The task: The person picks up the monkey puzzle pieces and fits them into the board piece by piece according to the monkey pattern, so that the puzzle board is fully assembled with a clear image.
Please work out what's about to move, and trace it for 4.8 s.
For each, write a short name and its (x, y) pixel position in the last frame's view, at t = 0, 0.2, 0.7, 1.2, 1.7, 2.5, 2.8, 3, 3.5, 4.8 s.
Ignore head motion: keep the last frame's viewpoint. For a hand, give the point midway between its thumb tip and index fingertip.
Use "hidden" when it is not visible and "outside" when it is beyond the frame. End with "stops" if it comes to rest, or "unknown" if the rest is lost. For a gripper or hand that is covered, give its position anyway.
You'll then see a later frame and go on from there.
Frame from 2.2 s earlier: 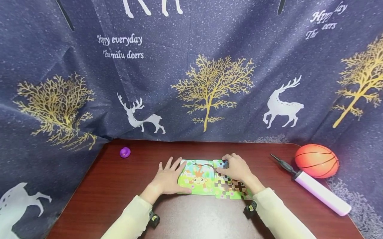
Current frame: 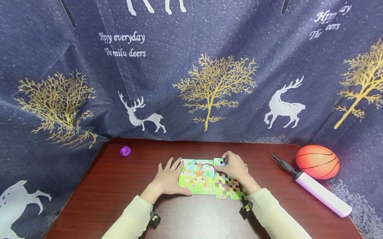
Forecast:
green and pale blue corner puzzle piece: (218, 163) (218, 162) (218, 162) (218, 163) (218, 160) (214, 160) (207, 163) (201, 164) (189, 164) (187, 165)
right hand: (219, 164) (218, 163) (219, 160) (221, 159) (221, 158) (217, 157) (210, 160) (205, 161) (194, 162) (191, 161)

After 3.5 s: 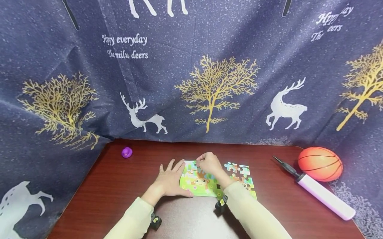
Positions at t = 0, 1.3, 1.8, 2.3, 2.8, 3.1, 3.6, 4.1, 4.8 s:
right hand: (195, 163) (193, 163) (205, 162) (223, 159) (233, 161) (234, 166) stops

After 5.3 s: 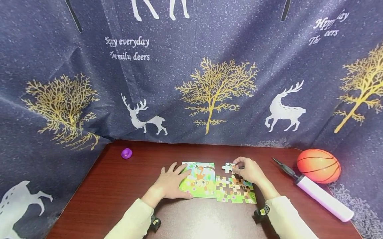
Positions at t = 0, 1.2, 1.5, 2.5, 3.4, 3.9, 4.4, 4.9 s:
pale blue edge puzzle piece with branch: (229, 168) (216, 167) (207, 168) (200, 169) stops
left hand: (191, 183) (191, 183) (191, 183) (191, 183) (191, 183) (193, 181) (200, 183) (201, 184)
right hand: (233, 168) (219, 166) (211, 168) (202, 168) stops

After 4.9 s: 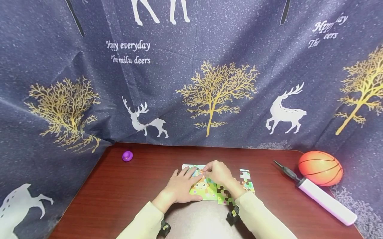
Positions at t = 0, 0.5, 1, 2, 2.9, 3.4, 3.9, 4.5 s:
pale blue corner puzzle piece with branch: (245, 174) (245, 174) (245, 174) (244, 174) (244, 171) (240, 169) (219, 170) (208, 171)
right hand: (203, 174) (206, 171) (236, 166) (245, 174) (246, 169) (244, 166) (221, 168) (209, 169)

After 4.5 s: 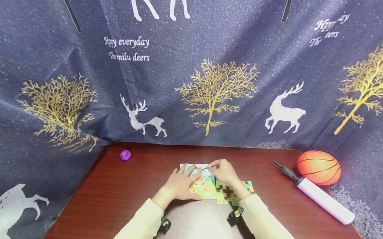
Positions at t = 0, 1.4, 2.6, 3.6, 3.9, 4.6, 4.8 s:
right hand: (208, 169) (208, 169) (207, 173) (210, 172) (222, 180) (226, 186) (225, 186)

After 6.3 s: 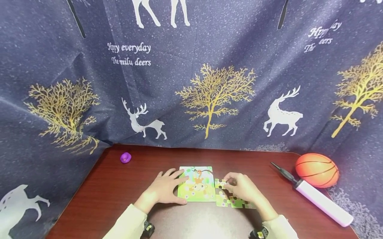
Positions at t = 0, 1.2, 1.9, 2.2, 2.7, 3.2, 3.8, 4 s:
green and yellow edge puzzle piece: (221, 184) (191, 182) (187, 182) stops
right hand: (223, 185) (195, 182) (191, 182) (191, 183) (191, 184) (191, 184) (193, 184) (202, 182)

